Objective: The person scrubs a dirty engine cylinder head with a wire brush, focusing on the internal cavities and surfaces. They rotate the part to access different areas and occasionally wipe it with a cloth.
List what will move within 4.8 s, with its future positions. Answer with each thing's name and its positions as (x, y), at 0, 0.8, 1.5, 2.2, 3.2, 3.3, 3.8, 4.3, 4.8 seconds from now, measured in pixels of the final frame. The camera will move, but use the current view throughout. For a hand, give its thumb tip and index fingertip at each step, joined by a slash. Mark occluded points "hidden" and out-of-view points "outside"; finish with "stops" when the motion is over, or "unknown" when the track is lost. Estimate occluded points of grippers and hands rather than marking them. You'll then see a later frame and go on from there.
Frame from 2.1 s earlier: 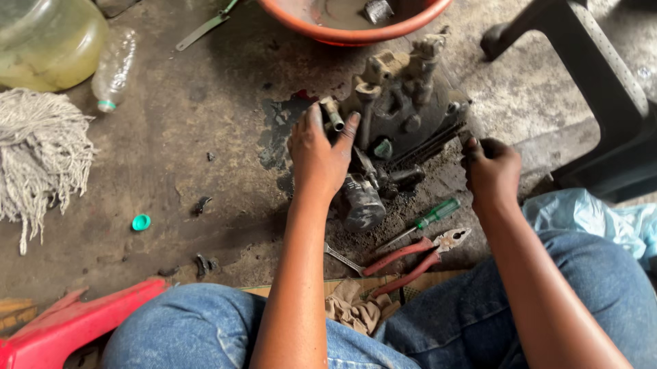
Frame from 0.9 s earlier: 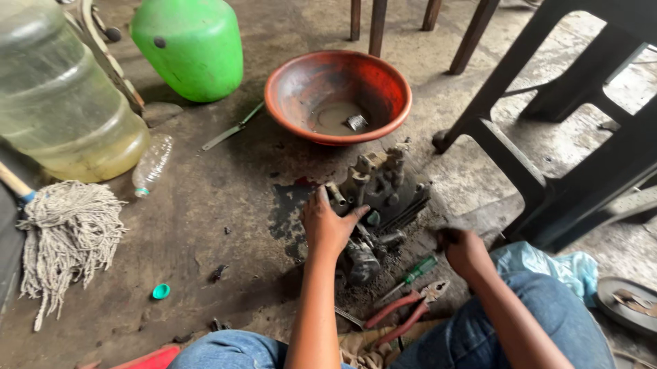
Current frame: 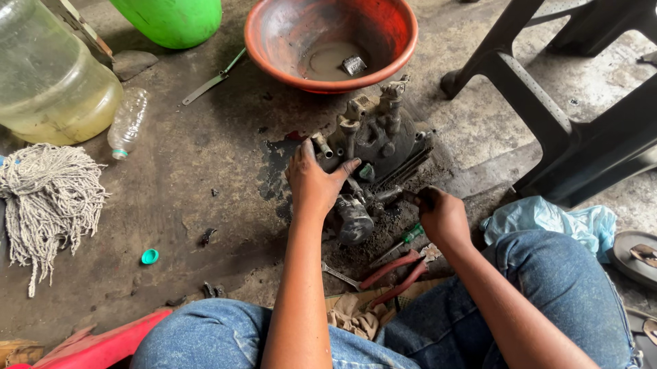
dirty metal engine casing: (368, 159) (363, 158) (373, 174) stops
small flat scraping brush: (413, 199) (400, 214) (437, 159) (428, 165) (426, 152) (428, 145) (425, 158) (432, 149) (432, 154)
left hand: (360, 163)/(306, 138) (355, 162)/(306, 137) (352, 153)/(310, 143) (349, 153)/(311, 141) (349, 160)/(315, 145) (350, 161)/(316, 148) (352, 159)/(313, 144) (352, 160)/(314, 145) (352, 161)/(318, 146)
right hand: (424, 202)/(417, 195) (405, 214)/(402, 209) (433, 152)/(429, 159) (428, 170)/(429, 175) (428, 157)/(428, 160) (427, 147)/(424, 155) (423, 162)/(419, 166) (430, 150)/(426, 148) (436, 159)/(435, 161)

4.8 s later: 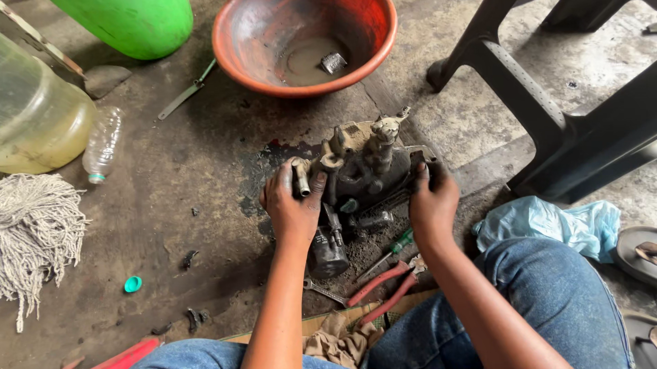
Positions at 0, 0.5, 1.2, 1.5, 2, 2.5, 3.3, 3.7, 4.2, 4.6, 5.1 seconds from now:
small flat scraping brush: (418, 160) (416, 164) (417, 171) (414, 168) (415, 164) (413, 168) (410, 150) hidden hidden hidden (413, 147)
right hand: (422, 166)/(423, 166) (420, 167)/(422, 165) (419, 173)/(418, 170) (414, 174)/(418, 172) (410, 171)/(417, 168) (411, 180)/(414, 180) (418, 155)/(406, 142) (422, 178)/(404, 168) (412, 162)/(406, 151) (411, 185)/(395, 174) (416, 152)/(418, 148)

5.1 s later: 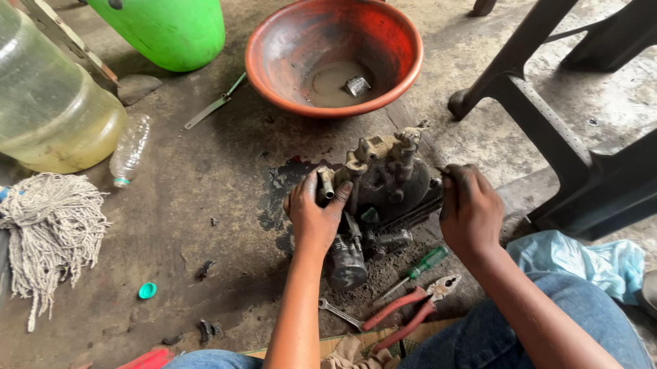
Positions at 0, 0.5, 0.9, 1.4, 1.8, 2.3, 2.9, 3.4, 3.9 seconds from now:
dirty metal engine casing: (376, 199) (362, 198) (376, 201) (389, 206) (395, 197) (399, 201) (391, 204) (385, 202) (380, 193)
small flat scraping brush: (443, 172) (478, 169) (460, 174) (495, 172) (517, 160) (514, 162) hidden hidden hidden
left hand: (353, 188)/(312, 174) (314, 180)/(295, 172) (320, 183)/(316, 184) (339, 196)/(332, 168) (332, 190)/(323, 168) (339, 201)/(322, 178) (337, 205)/(317, 185) (331, 205)/(315, 182) (302, 197)/(324, 191)
right hand: (447, 177)/(448, 173) (487, 169)/(478, 179) (466, 176)/(448, 174) (502, 174)/(486, 176) (528, 165)/(509, 165) (531, 163)/(503, 168) (509, 152)/(491, 163) (501, 159)/(484, 164) (495, 157)/(473, 162)

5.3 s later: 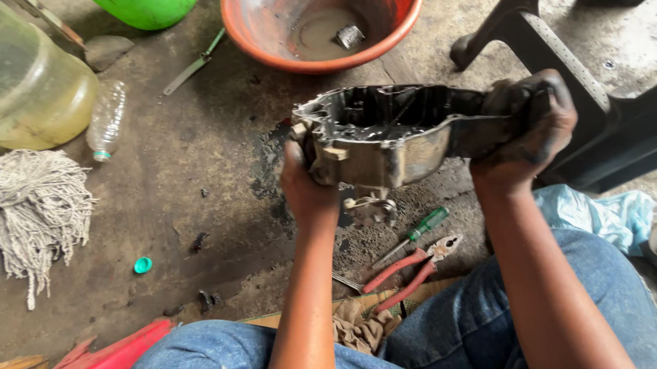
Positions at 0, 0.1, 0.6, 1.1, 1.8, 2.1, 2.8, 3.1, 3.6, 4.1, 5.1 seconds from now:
dirty metal engine casing: (385, 138) (381, 144) (380, 155) (376, 171) (346, 153) (346, 146) (349, 154) (347, 149) (349, 151) (343, 151) (355, 154)
small flat scraping brush: (540, 100) (527, 98) (486, 92) (469, 121) (417, 193) (396, 191) (397, 186) (411, 173) (406, 181) (423, 169) (443, 159)
left hand: (331, 149)/(317, 151) (330, 153)/(316, 153) (320, 160)/(287, 116) (322, 155)/(310, 136) (296, 152)/(285, 143) (296, 147)/(285, 145) (301, 150)/(289, 143) (293, 148)/(285, 144) (293, 147)/(286, 140) (287, 150)/(275, 136) (304, 155)/(294, 144)
right hand: (549, 95)/(520, 115) (537, 102)/(503, 112) (502, 89)/(476, 105) (474, 118)/(454, 125) (420, 197)/(421, 191) (403, 193)/(401, 188) (401, 197)/(387, 190) (420, 177)/(418, 172) (414, 185)/(409, 183) (430, 174)/(424, 168) (447, 163)/(441, 163)

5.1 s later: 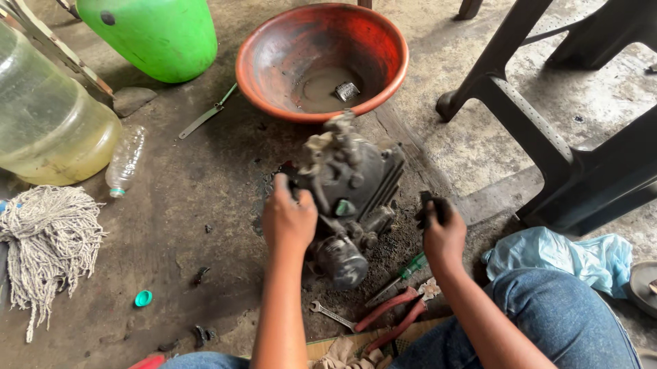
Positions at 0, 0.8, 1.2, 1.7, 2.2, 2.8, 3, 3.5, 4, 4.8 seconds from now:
dirty metal engine casing: (346, 195) (290, 203) (302, 189) (306, 186) (317, 188) (310, 186) (317, 184) (350, 195) stops
small flat scraping brush: (426, 200) (408, 196) (410, 196) (411, 193) (406, 195) (389, 201) (384, 205) (389, 206) (400, 198) (427, 239)
left hand: (299, 196)/(291, 186) (236, 213)/(247, 201) (262, 205)/(245, 204) (291, 189)/(276, 197) (307, 188)/(287, 199) (295, 189)/(281, 202) (308, 193)/(290, 205) (353, 211)/(317, 203) (356, 211)/(339, 190) (153, 249)/(203, 179)
right hand: (430, 204)/(425, 204) (415, 198)/(404, 201) (416, 197)/(408, 201) (417, 194)/(409, 198) (411, 197)/(405, 200) (397, 202)/(391, 205) (392, 207)/(386, 212) (394, 209)/(394, 213) (405, 200)/(402, 202) (357, 333)/(349, 331)

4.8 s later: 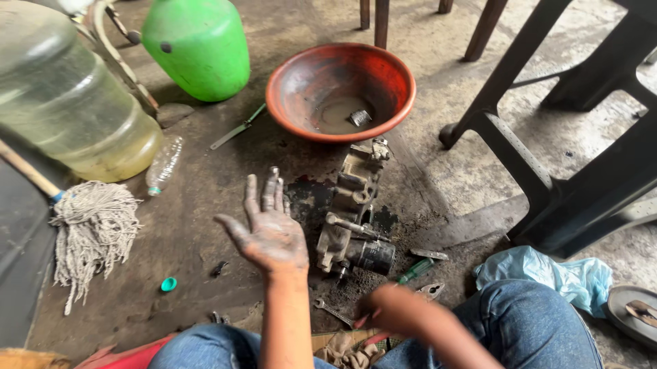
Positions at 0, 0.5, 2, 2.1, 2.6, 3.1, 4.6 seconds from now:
beige cloth rag: (352, 351) (352, 326) (400, 295) (392, 292) (380, 317) (398, 313) (393, 338)
left hand: (217, 218)/(255, 173) (210, 228)/(241, 189) (379, 270)/(371, 267) (378, 272)/(371, 270) (361, 241)/(351, 240) (379, 332)/(366, 315) (257, 192)/(278, 177)
right hand: (364, 323)/(357, 323) (372, 317)/(363, 304) (440, 239)/(421, 241) (427, 245)/(405, 244) (376, 360)/(362, 343) (426, 257)/(425, 249) (435, 258)/(445, 251)

